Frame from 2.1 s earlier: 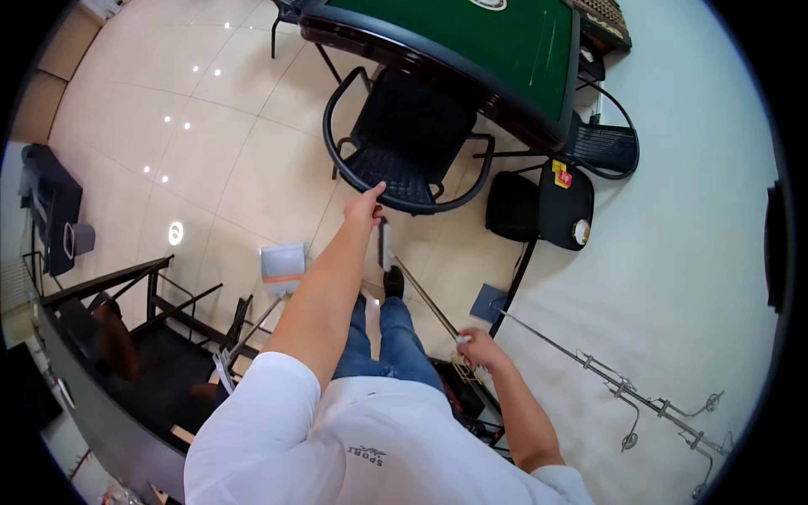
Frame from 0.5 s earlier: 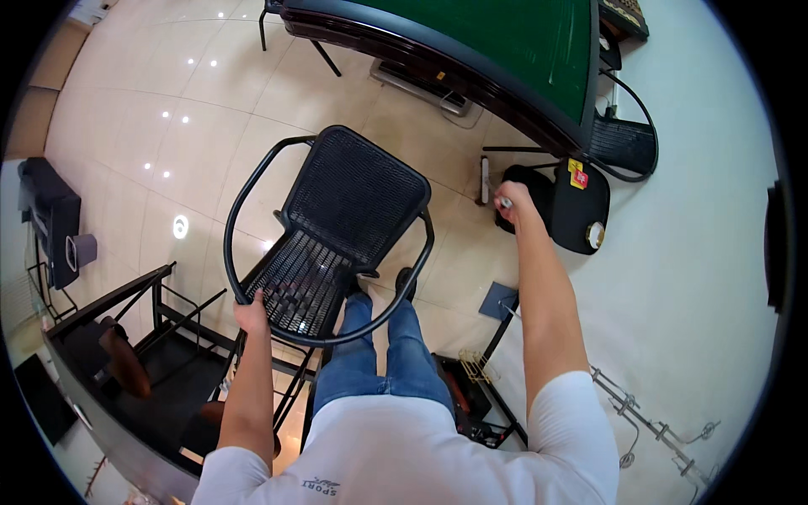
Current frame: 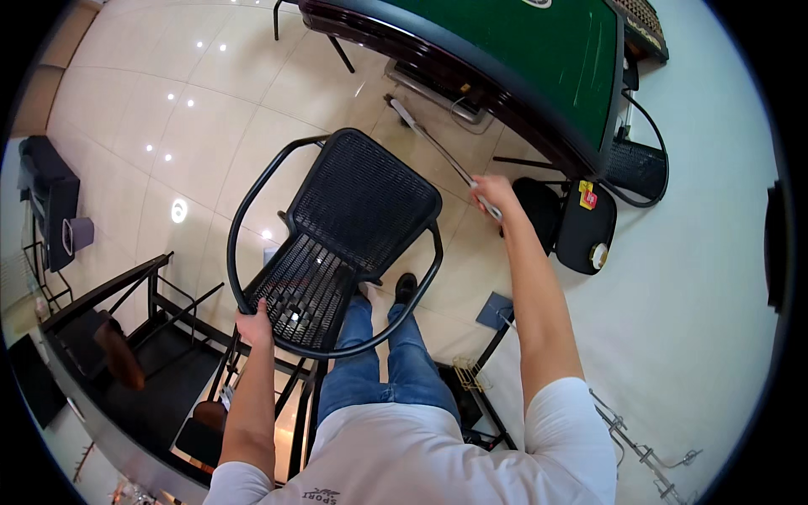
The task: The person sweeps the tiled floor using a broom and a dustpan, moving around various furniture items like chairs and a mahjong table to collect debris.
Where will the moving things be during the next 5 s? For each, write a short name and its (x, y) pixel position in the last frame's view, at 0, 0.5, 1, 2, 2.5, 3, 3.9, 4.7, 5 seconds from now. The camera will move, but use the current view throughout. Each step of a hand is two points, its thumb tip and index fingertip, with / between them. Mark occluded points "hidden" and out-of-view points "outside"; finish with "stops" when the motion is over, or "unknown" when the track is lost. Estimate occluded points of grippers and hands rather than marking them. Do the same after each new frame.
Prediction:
broom with metal handle: (439, 149) (410, 110) (408, 147) (308, 174) (351, 189) (443, 263) (470, 307) (469, 249) (476, 251)
black wicker armchair: (338, 240) (345, 236) (342, 242) (351, 240) (404, 261) (480, 313) (495, 344) (513, 309) (513, 309)
left hand: (261, 297)/(248, 302) (273, 292)/(254, 299) (295, 273)/(259, 264) (263, 249)/(263, 233) (314, 272)/(305, 240) (418, 333)/(416, 327) (458, 359)/(456, 360) (455, 295)/(448, 302) (464, 303)/(456, 311)
right hand: (475, 189)/(469, 186) (400, 129)/(400, 131) (417, 203)/(417, 202) (406, 306)/(422, 308) (470, 312)/(468, 321) (533, 352)/(528, 361) (434, 374)/(444, 371) (462, 344)/(450, 339) (469, 296)/(460, 298)

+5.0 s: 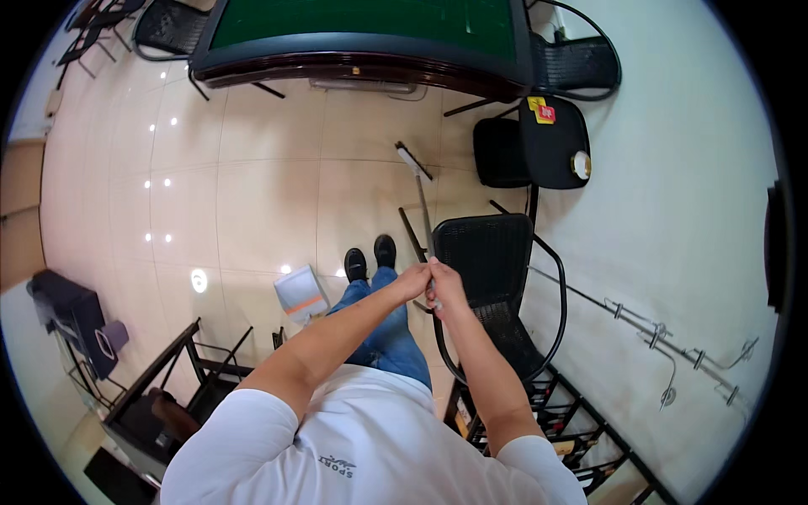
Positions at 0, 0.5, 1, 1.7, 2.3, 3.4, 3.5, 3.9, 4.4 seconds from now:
broom with metal handle: (424, 215) (435, 191) (359, 198) (365, 174) (329, 132) (271, 170) (274, 172) (326, 181) (405, 156)
left hand: (434, 266)/(434, 276) (325, 327)/(319, 332) (324, 329)/(322, 334) (320, 310)/(318, 313) (332, 188)/(330, 189) (298, 333)/(300, 337) (296, 327)/(298, 332) (289, 302)/(289, 306) (399, 210)/(396, 211)
right hand: (433, 258)/(427, 263) (401, 212)/(400, 209) (387, 220)/(388, 224) (382, 200)/(380, 202) (354, 153)/(352, 155) (289, 185)/(291, 189) (306, 185)/(308, 181) (334, 217)/(334, 216) (403, 209)/(410, 197)

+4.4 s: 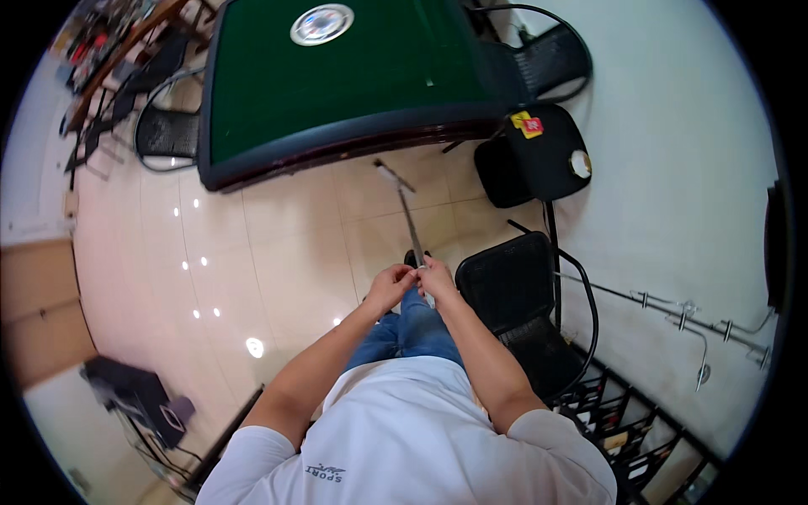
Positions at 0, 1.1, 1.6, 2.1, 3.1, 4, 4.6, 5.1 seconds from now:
broom with metal handle: (408, 220) (448, 194) (465, 201) (493, 200) (535, 198) (531, 191) (527, 185) (533, 148)
black wicker armchair: (520, 309) (540, 296) (507, 322) (519, 317) stops
black side table with stickers: (549, 151) (549, 151) (549, 151) (549, 151) (552, 216) (559, 234) stops
left hand: (413, 270)/(413, 269) (437, 219)/(434, 224) (457, 213)/(461, 216) (484, 210)/(480, 215) (525, 214)/(524, 215) (542, 207)/(539, 206) (531, 111)/(524, 98) (534, 92)/(511, 90)
right hand: (417, 267)/(423, 253) (467, 301)/(474, 314) (429, 341)/(434, 351) (478, 277)/(472, 284) (556, 264)/(551, 265) (521, 209)/(514, 209) (518, 215)/(514, 219) (530, 171)/(526, 175)

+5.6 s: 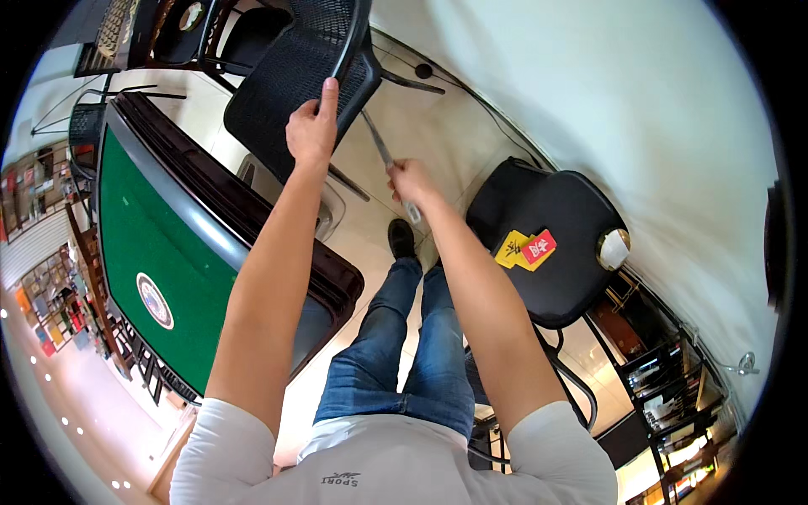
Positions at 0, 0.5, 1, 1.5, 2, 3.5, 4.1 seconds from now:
broom with metal handle: (383, 149) (406, 232) (433, 246) (471, 234) (437, 233) (386, 337) (381, 371)
black wicker armchair: (303, 69) (297, 74) (309, 77) (325, 77) (316, 76) (238, 189) (238, 189)
left hand: (330, 79)/(325, 116) (337, 83)/(329, 117) (370, 93)/(357, 120) (399, 104)/(387, 136) (395, 97)/(377, 121) (388, 403)/(383, 395) (373, 430)/(372, 428)
right hand: (388, 165)/(385, 174) (420, 294)/(418, 274) (443, 316)/(439, 298) (449, 318)/(467, 292) (445, 331)/(455, 301) (430, 372)/(431, 344) (398, 380)/(399, 380)

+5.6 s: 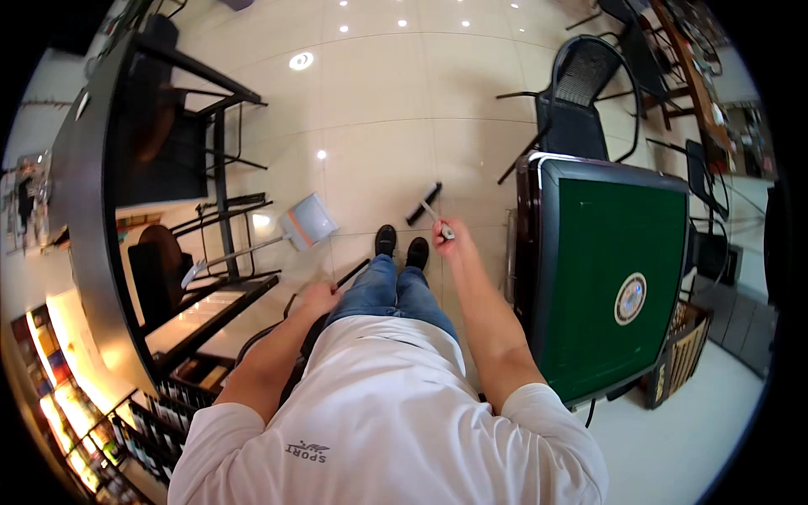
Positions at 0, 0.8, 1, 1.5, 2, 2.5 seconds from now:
broom with metal handle: (433, 215) (366, 202) (348, 200) (317, 200) (273, 172) (293, 158)
gray long-handled dustpan: (306, 223) (306, 223) (303, 225) (310, 224) (329, 218) (343, 205)
left hand: (341, 291)/(335, 289) (242, 260)/(220, 246) (213, 265)/(194, 249) (246, 242)/(239, 245) (264, 249)/(265, 251) (270, 250)/(271, 250)
right hand: (441, 214)/(443, 219) (386, 224)/(384, 225) (384, 239)/(383, 227) (361, 209)/(364, 209) (316, 165)/(321, 164) (324, 129)/(329, 130)

